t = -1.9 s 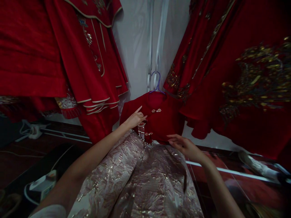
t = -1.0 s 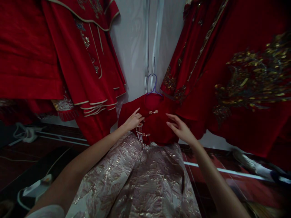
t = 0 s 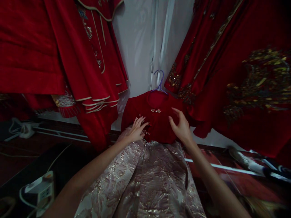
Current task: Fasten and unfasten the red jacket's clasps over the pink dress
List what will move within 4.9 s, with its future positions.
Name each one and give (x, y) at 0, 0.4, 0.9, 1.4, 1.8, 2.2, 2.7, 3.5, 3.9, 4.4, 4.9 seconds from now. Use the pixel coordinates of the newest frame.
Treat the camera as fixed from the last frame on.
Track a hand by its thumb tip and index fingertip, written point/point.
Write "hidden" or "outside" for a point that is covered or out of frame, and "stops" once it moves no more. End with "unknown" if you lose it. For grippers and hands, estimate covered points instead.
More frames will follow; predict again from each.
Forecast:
red jacket with clasps: (157, 118) (156, 118) (156, 118) (157, 118) (156, 117) (157, 117) (164, 120) (161, 118) (160, 108) (161, 106) (164, 113)
pink brocade dress: (148, 179) (148, 179) (148, 179) (148, 179) (148, 179) (148, 179) (148, 179) (148, 179) (148, 179) (148, 179) (152, 174)
left hand: (144, 133)/(149, 123) (145, 135)/(146, 133) (143, 137)/(146, 134) (143, 137)/(145, 135) (143, 136)/(145, 135) (145, 135)/(145, 134) (158, 112)/(158, 110) (148, 114)/(145, 115) (141, 110)/(136, 112) (132, 101)/(133, 102) (131, 106)/(131, 107)
right hand: (171, 117)/(172, 108) (165, 137)/(163, 131) (164, 139)/(161, 134) (164, 140)/(160, 135) (164, 141)/(161, 136) (164, 141)/(161, 137) (168, 139)/(165, 136) (160, 125)/(158, 119) (166, 105)/(176, 102) (175, 102)/(181, 108) (184, 105)/(189, 112)

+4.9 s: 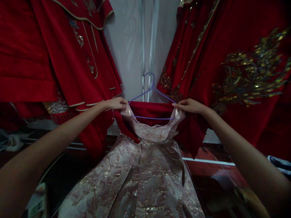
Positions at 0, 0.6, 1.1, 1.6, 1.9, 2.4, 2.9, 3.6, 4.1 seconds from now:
red jacket with clasps: (151, 112) (123, 134) stops
left hand: (124, 108)/(124, 109) (121, 98)/(127, 102) (123, 104)/(124, 107) (136, 120)/(135, 120) (155, 124)/(153, 124) (154, 124)/(153, 125) (156, 124)/(157, 125) (117, 110)/(117, 110) (118, 110)/(118, 111)
right hand: (174, 104)/(179, 111) (178, 104)/(177, 105) (185, 104)/(184, 106) (183, 119)/(182, 119) (183, 114)/(181, 114) (193, 114)/(193, 115) (181, 104)/(181, 104) (174, 100)/(174, 102) (174, 99)/(174, 102)

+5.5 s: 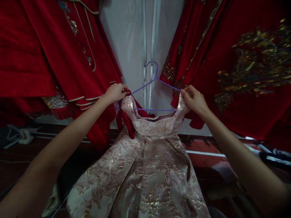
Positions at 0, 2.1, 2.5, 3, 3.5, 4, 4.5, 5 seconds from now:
red jacket with clasps: (126, 120) (127, 108) (123, 111) (141, 102) (150, 104) (150, 104) (152, 114) (151, 115)
left hand: (129, 94)/(129, 92) (139, 85)/(141, 88) (139, 85)/(141, 87) (133, 89)/(132, 88) (134, 95)/(134, 92) (131, 108)/(133, 105) (151, 111)/(151, 106) (148, 108)/(148, 105)
right hand: (182, 91)/(183, 94) (151, 98)/(154, 101) unknown

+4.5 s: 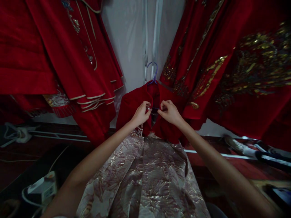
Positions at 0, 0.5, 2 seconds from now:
left hand: (152, 109)/(152, 105) (149, 107)/(148, 103) (152, 112)/(153, 111)

